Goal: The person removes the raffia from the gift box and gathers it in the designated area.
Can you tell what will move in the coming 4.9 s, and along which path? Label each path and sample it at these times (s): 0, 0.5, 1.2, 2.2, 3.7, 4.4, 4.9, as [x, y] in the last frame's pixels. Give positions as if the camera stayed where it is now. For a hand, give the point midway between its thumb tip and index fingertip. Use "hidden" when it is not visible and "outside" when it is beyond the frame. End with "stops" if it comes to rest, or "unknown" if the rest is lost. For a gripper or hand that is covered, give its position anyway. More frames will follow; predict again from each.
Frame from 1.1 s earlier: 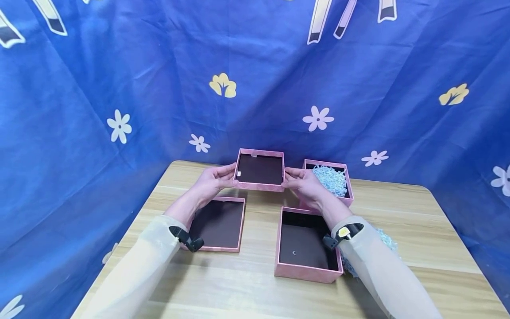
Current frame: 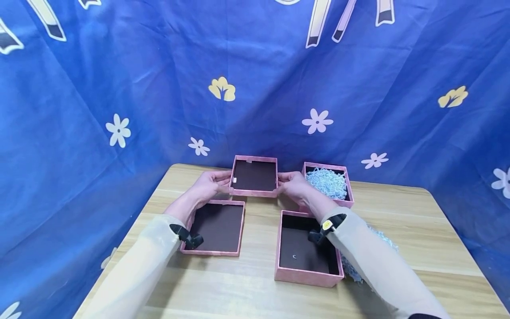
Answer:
left hand: [219, 182] [217, 185] [220, 189] [237, 166] [297, 180] [298, 182] [299, 184]
right hand: [261, 184] [256, 186] [258, 194] [268, 176] [317, 171] [315, 175] [309, 178]

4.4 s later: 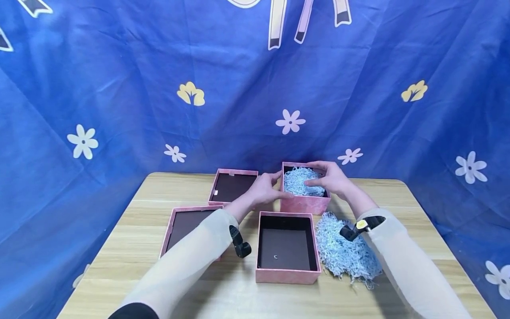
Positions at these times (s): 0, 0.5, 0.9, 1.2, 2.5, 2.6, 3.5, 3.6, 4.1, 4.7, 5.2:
clump of light blue raffia: [304, 182] [300, 182] [296, 182] [295, 183] [297, 183] [297, 182] [307, 174] [308, 173] [322, 167] [347, 168] [363, 179]
right hand: [292, 175] [286, 178] [282, 183] [282, 186] [287, 182] [288, 180] [297, 165] [298, 164] [313, 158] [340, 159] [357, 170]

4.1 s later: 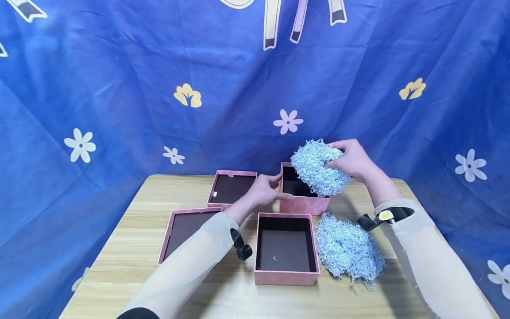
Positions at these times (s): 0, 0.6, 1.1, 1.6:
clump of light blue raffia: [320, 167] [345, 168] [362, 178] [360, 191]
right hand: [311, 158] [338, 158] [356, 170] [354, 183]

